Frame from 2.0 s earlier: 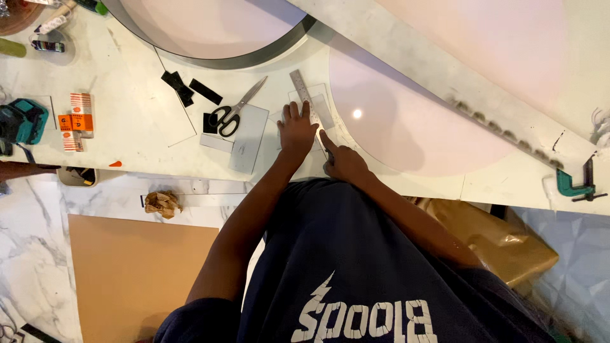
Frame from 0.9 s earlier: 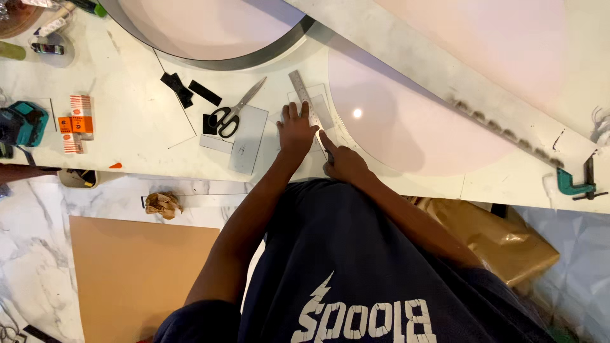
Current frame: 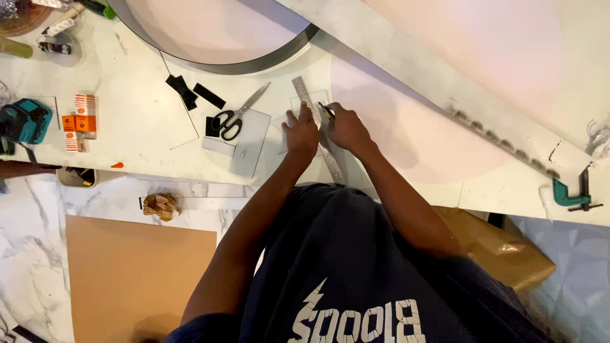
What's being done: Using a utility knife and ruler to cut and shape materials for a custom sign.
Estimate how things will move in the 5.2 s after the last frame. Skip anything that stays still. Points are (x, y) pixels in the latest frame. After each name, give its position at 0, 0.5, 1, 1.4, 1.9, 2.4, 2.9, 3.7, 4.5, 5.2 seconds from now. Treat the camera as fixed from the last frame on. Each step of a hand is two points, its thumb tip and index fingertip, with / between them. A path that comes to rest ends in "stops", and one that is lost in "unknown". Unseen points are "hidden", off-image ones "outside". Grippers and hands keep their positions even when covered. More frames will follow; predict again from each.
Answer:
black and yellow utility knife: (328, 112) (319, 108) (317, 107) (314, 105) (315, 107) (319, 119) (326, 132) (331, 139) (318, 108) (319, 113)
right hand: (331, 123)/(328, 108) (325, 116)/(322, 113) (323, 118)/(322, 115) (320, 118)/(324, 115) (322, 120)/(325, 118) (327, 129)/(330, 131) (333, 140)/(334, 139) (339, 147)/(339, 145) (326, 112)/(319, 109) (328, 119)/(323, 119)

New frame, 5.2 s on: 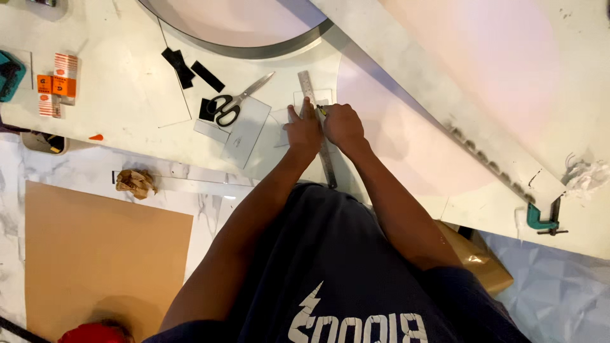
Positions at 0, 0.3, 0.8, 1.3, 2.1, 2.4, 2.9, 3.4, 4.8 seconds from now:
black and yellow utility knife: (322, 111) (325, 120) (329, 133) (331, 142) (329, 146) (325, 141) (344, 128) (324, 120) (321, 117)
right hand: (330, 119)/(325, 118) (331, 129)/(325, 132) (336, 142)/(330, 140) (339, 155)/(335, 150) (329, 157)/(330, 144) (327, 152)/(328, 140) (344, 141)/(348, 141) (327, 131)/(327, 109) (322, 141)/(325, 106)

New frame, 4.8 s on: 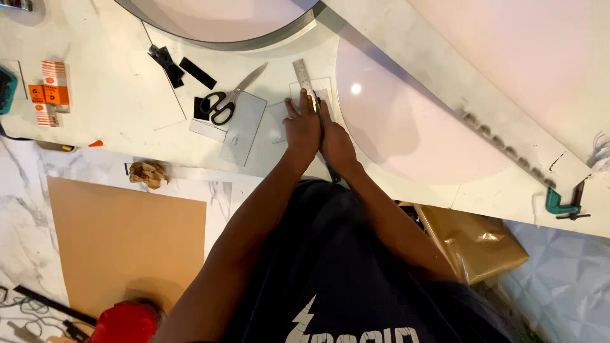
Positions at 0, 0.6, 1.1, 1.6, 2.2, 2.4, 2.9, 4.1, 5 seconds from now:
black and yellow utility knife: (319, 111) (327, 135) (334, 155) (340, 146) (320, 120) (320, 118) (320, 117) (320, 112) (335, 157)
left hand: (308, 125)/(308, 99) (315, 129)/(308, 95) (319, 131)/(308, 94) (322, 134)/(308, 97) (309, 131)/(307, 96) (308, 130)/(308, 96) (310, 124)/(308, 97) (308, 126)/(309, 98) (317, 131)/(307, 94)
right hand: (321, 138)/(323, 100) (329, 149)/(332, 122) (337, 166)/(338, 139) (344, 158)/(342, 132) (322, 138)/(323, 103) (321, 139)/(322, 102) (324, 138)/(323, 102) (325, 136)/(324, 99) (338, 172)/(336, 140)

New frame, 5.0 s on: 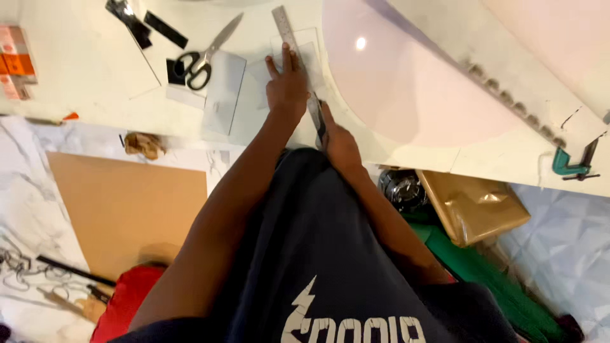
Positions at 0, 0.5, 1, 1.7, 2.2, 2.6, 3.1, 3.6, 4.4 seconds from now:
black and yellow utility knife: (322, 122) (322, 114) (306, 78) (301, 73) (301, 73) (301, 73) (302, 74) (301, 73) (306, 91)
left hand: (303, 93)/(289, 50) (306, 96)/(288, 53) (302, 93)/(289, 52) (311, 86)/(291, 56) (306, 86)/(290, 54) (295, 91)/(290, 54) (292, 90)/(290, 54) (291, 92)/(290, 54) (284, 102)/(287, 53)
right hand: (326, 139)/(323, 103) (330, 129)/(323, 98) (312, 100)/(310, 64) (305, 92)/(302, 58) (304, 93)/(302, 55) (303, 96)/(303, 55) (308, 98)/(304, 56) (305, 99)/(301, 55) (309, 108)/(310, 72)

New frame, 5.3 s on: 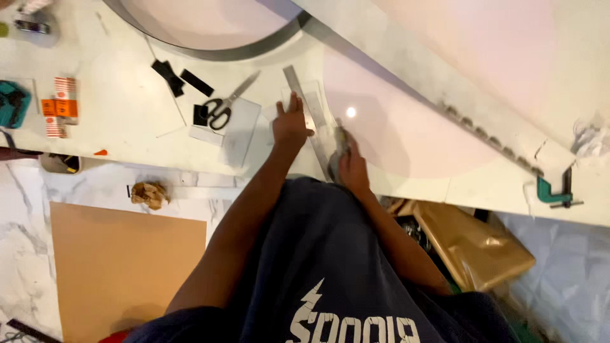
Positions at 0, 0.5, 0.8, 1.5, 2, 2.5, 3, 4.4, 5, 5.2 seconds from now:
black and yellow utility knife: (341, 141) (322, 140) (326, 137) (314, 126) (313, 134) (330, 154) stops
small steel ruler: (310, 120) (301, 121) (308, 115) (322, 132) stops
grey and black plastic sheet: (274, 121) (271, 131) (269, 123) (258, 135) (272, 129) (291, 193) (306, 207) (366, 101) (434, 178) (450, 194)
left hand: (313, 135)/(297, 100) (299, 139)/(298, 100) (292, 141)/(284, 102) (268, 123)/(257, 146) (250, 121)/(261, 132) (271, 187)/(268, 193) (305, 186)/(287, 207) (361, 146)/(368, 125) (450, 188)/(442, 195) (464, 198)/(465, 208)
right hand: (339, 154)/(342, 126) (311, 155)/(328, 120) (317, 153)/(331, 121) (324, 155)/(321, 127) (310, 144)/(310, 130) (326, 176)/(316, 183) (331, 194)/(323, 185) (410, 97)/(415, 96) (470, 195)/(472, 176) (479, 197)/(488, 183)

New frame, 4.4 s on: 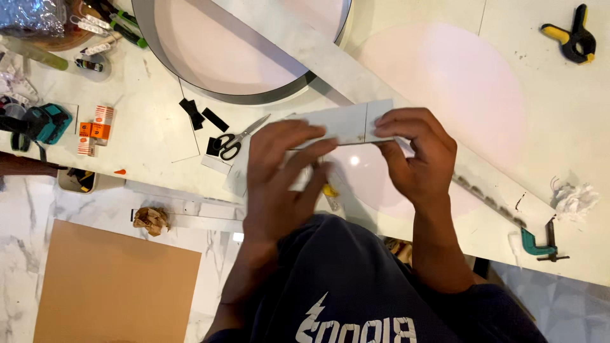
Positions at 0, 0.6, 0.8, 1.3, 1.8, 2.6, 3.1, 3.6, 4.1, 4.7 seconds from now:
grey and black plastic sheet: (335, 126) (364, 166) (371, 174) (367, 177) (352, 174) (341, 160) (336, 166) (307, 163) (284, 169) (268, 164)
black rectangular plastic strip: hidden hidden hidden hidden hidden hidden (366, 146) (383, 130) (360, 153) (337, 154)
left hand: (333, 160)/(337, 142) (388, 187)/(385, 193) (396, 192)/(398, 200) (379, 196)/(390, 211) (373, 185)/(383, 200) (340, 146)/(340, 147) (337, 146)/(331, 147) (314, 155)/(314, 150) (288, 164)/(292, 158) (297, 172)/(292, 163)
right hand: (376, 131)/(379, 130) (407, 197)/(412, 185) (414, 198)/(421, 189) (405, 206)/(414, 202) (402, 201)/(408, 189) (367, 148)/(364, 145) (361, 144)/(356, 137) (413, 122)/(382, 113) (375, 162)/(359, 128) (348, 165)/(344, 164)

